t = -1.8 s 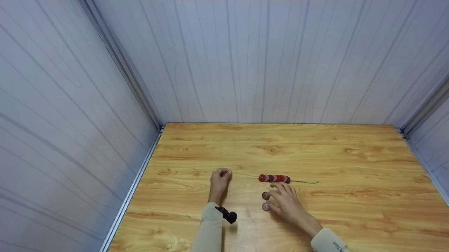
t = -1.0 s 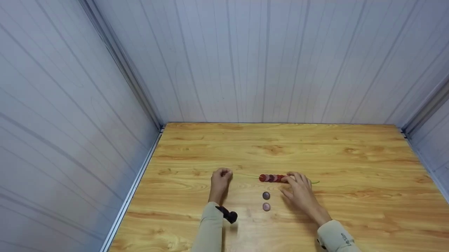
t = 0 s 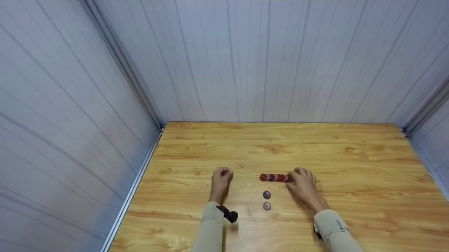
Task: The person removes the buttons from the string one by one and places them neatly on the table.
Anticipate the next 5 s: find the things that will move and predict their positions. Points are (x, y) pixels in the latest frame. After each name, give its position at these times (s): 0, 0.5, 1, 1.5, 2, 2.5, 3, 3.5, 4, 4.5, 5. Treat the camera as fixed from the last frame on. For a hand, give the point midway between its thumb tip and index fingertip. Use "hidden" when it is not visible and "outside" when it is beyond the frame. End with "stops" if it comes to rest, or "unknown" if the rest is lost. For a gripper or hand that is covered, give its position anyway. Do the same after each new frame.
dark purple button: (289, 178) (289, 178) (291, 178) (293, 178) (296, 178) (299, 179) (302, 178) (305, 178) (307, 178) (310, 178) (313, 178)
right hand: (284, 177) (285, 177) (287, 178) (290, 177) (294, 177) (297, 177) (300, 178) (303, 177) (306, 177) (308, 177) (311, 176)

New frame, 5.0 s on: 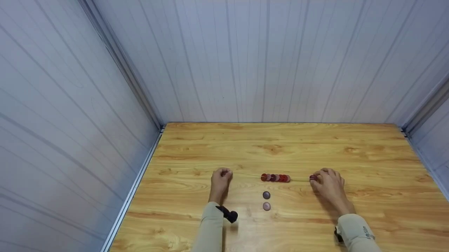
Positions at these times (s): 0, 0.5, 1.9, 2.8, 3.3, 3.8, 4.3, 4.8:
dark purple button: (313, 178) (315, 177) (321, 178) (323, 178) (324, 179) (324, 180) stops
right hand: (311, 176) (313, 176) (319, 177) (321, 177) (322, 177) stops

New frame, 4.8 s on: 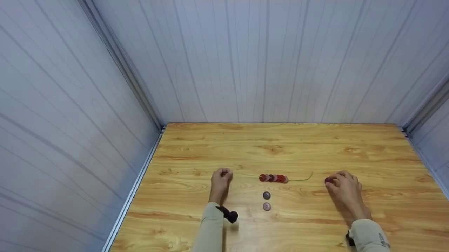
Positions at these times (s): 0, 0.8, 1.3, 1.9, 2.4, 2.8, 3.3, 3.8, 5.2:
dark purple button: (328, 181) (321, 180) (310, 180) (296, 182) (284, 188) (280, 192) (277, 194) stops
right hand: (325, 179) (318, 178) (307, 179) (292, 182) (281, 187) (278, 191) (274, 193) (274, 193) (282, 179)

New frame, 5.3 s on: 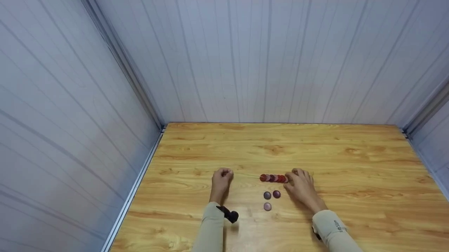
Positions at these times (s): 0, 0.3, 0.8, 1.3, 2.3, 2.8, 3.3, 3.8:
light pink button: (286, 179) (287, 180) (290, 180) (291, 181) (303, 180) (307, 179) (311, 180) (313, 179)
right hand: (282, 178) (282, 179) (284, 180) (289, 179) (300, 177) (305, 177) (309, 178) (311, 177)

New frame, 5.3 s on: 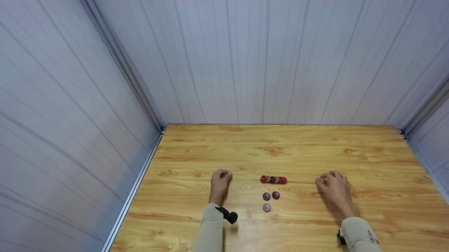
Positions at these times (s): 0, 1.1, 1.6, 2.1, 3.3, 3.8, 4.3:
light pink button: (319, 181) (322, 181) (324, 182) (324, 182) (327, 183) (314, 184) (298, 189)
right hand: (317, 178) (321, 178) (322, 179) (322, 180) (324, 181) (312, 181) (295, 187)

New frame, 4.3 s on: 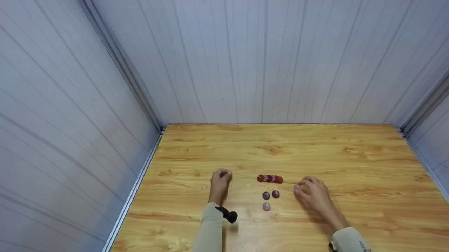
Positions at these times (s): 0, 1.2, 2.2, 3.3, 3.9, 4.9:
light pink button: (297, 188) (278, 203) stops
right hand: (294, 186) (274, 201) (274, 198) (278, 178) (276, 178) (283, 179)

